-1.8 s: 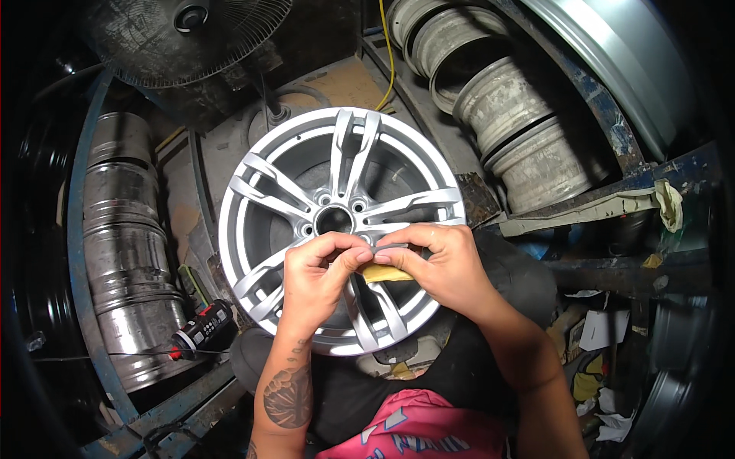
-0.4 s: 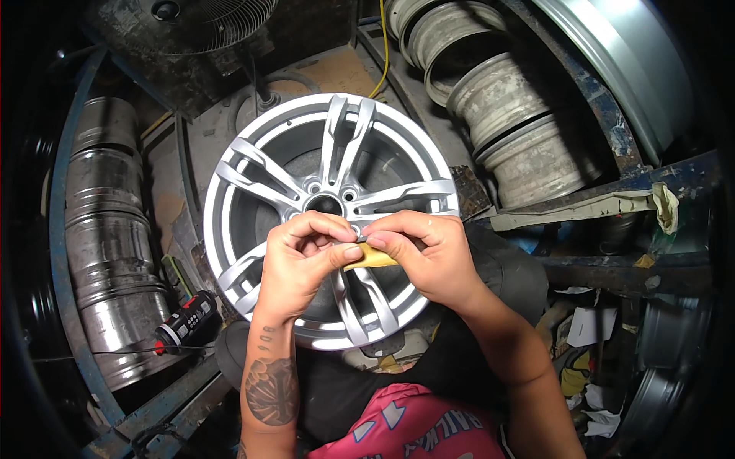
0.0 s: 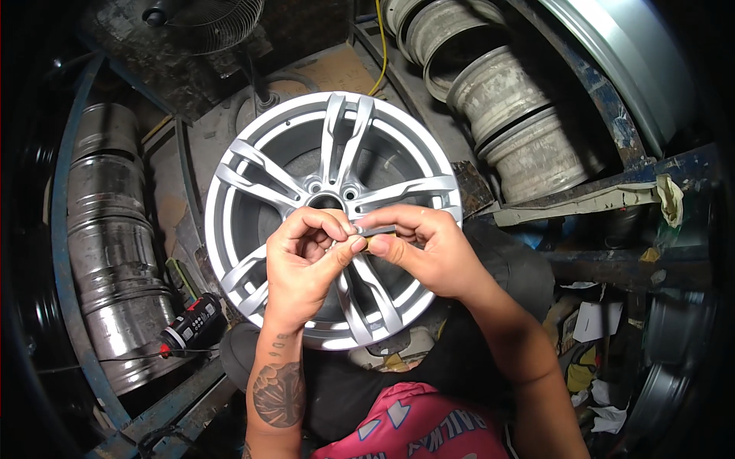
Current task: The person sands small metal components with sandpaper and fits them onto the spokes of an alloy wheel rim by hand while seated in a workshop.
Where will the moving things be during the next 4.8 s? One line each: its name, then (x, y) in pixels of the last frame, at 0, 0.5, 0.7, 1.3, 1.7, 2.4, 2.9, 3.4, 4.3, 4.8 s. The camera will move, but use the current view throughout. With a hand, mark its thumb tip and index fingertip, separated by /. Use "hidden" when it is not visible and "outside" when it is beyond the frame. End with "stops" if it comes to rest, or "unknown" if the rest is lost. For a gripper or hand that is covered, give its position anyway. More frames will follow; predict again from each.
small folded grey and yellow sandpaper: (372, 233) (372, 235) (377, 262) (386, 275) (380, 263) (374, 239) (371, 215) (346, 222) (317, 231) (321, 246)
yellow sanding disc: (579, 376) (579, 376) (579, 376) (579, 376) (579, 376) (579, 376) (579, 376) (580, 373) (581, 371) (594, 347)
left hand: (359, 246)/(344, 231) (347, 258)/(339, 223) (357, 293)/(354, 236) (386, 316)/(385, 238) (382, 293)/(372, 224) (374, 265)/(362, 208) (376, 253)/(352, 199) (284, 218)/(291, 207) (302, 218)/(306, 213) (308, 230)/(309, 223)
right hand: (371, 238)/(363, 233) (373, 238)/(366, 242) (380, 259)/(373, 266) (386, 267)/(370, 277) (383, 237)/(375, 267) (380, 237)/(369, 244) (378, 229)/(377, 222) (361, 260)/(371, 251) (555, 376)/(565, 369) (593, 354)/(592, 353)

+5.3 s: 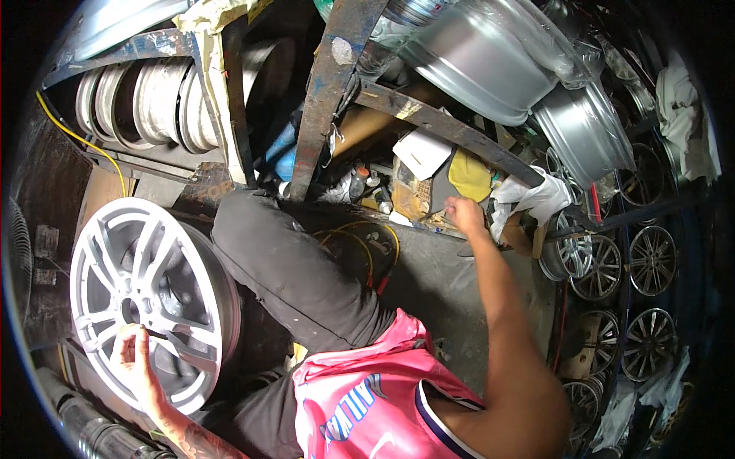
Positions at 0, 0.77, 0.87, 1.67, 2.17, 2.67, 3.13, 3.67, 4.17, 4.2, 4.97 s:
small folded grey and yellow sandpaper: (148, 339) (151, 341) (155, 342) (141, 350) (139, 346) (141, 346) (143, 343) (137, 347) (140, 348) (139, 349) (187, 342)
flat metal knife blade: hidden hidden hidden hidden hidden hidden hidden hidden (582, 194) (581, 194) (283, 189)
dark grey sandpaper sheet: (443, 189) (459, 159) (459, 159) (459, 159) (459, 159) (459, 159) (459, 159) (459, 159) (459, 159) (459, 159) hidden
left hand: (139, 333)/(137, 331) (136, 339)/(136, 337) (139, 340)/(140, 338) (128, 345)/(126, 341) (123, 350)/(122, 346) (123, 348)/(123, 344) (125, 343)/(126, 340) (126, 349)/(127, 345) (123, 350)/(124, 346) (123, 351)/(123, 346) (158, 333)/(159, 324)
right hand: (447, 210)/(448, 204) (487, 226)/(485, 224) (545, 205)/(540, 202) (564, 192)/(566, 192) (562, 186)/(573, 189) (565, 184)/(577, 189) (571, 183)/(581, 186) (576, 190)/(582, 191) (580, 201)/(575, 200) (580, 200)/(575, 200) (330, 164)/(316, 154)

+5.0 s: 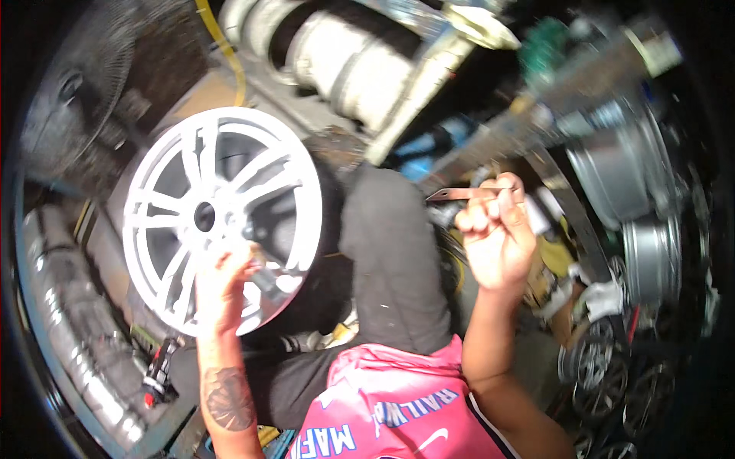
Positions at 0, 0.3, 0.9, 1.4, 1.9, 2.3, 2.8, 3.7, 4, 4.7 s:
small folded grey and yellow sandpaper: (264, 273) (253, 248) (250, 243) (257, 252) (259, 256) (259, 257) (257, 259) (250, 261) (246, 260) (233, 252)
flat metal knife blade: (465, 194) (282, 155) (246, 199) (241, 233) (243, 238) (246, 234) (248, 233) (251, 236) (253, 234) (258, 235)
left hand: (240, 251)/(242, 243) (231, 238)/(240, 236) (232, 234)/(241, 230) (242, 244)/(248, 243) (244, 247)/(249, 249) (244, 245)/(249, 248) (240, 245)/(245, 247) (229, 245)/(237, 241) (226, 244)/(235, 241) (213, 242)/(223, 233)
right hand: (512, 196)/(504, 183) (328, 165)/(318, 148) (264, 205)/(253, 187) (260, 219)/(247, 212) (260, 221)/(247, 215) (262, 220)/(249, 215) (266, 220)/(252, 214) (267, 222)/(256, 215) (268, 223)/(257, 217) (271, 226)/(261, 220)

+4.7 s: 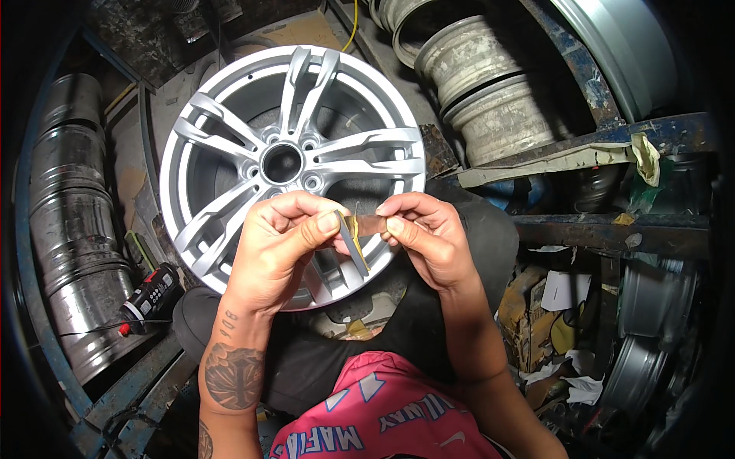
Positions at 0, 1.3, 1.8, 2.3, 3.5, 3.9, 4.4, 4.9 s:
small folded grey and yellow sandpaper: (353, 244) (370, 252) (324, 218) (319, 217) (211, 192) (340, 240) (315, 172) (314, 172)
flat metal knife blade: (369, 225) (363, 231) (362, 261) (415, 180) (586, 392) hidden hidden hidden
left hand: (331, 220)/(344, 214) (343, 223)/(356, 216) (289, 193)/(303, 183) (288, 202)/(301, 188) (190, 178)/(208, 160) (333, 225)/(333, 209) (307, 170)/(307, 160) (307, 160)/(307, 158)
right hand: (391, 224)/(378, 210) (391, 229)/(375, 215) (393, 245)/(375, 236) (436, 212)/(424, 187) (583, 394)/(584, 389) (607, 367)/(613, 356) (323, 180)/(318, 183) (328, 181)/(323, 167)

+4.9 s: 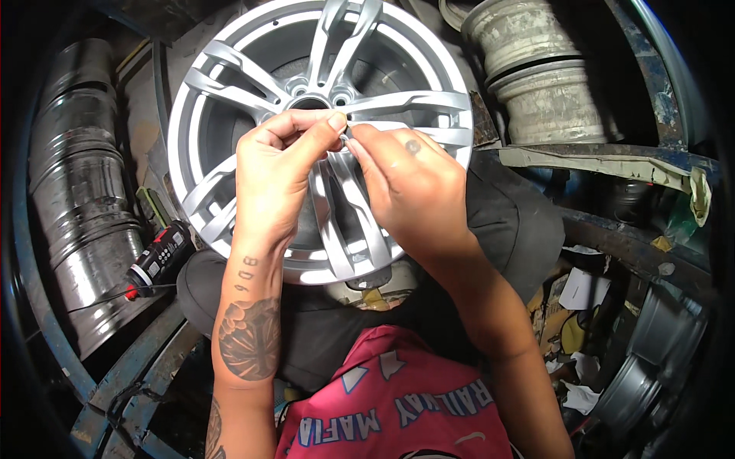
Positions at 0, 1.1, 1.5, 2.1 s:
small folded grey and yellow sandpaper: (346, 134) (368, 256) stops
left hand: (339, 120)/(338, 117) (238, 92)/(227, 48) (188, 144)/(210, 83) (196, 145)/(223, 87)
right hand: (362, 147)/(357, 130) (388, 269)/(379, 258) (394, 270)/(382, 259) (396, 272)/(382, 258)

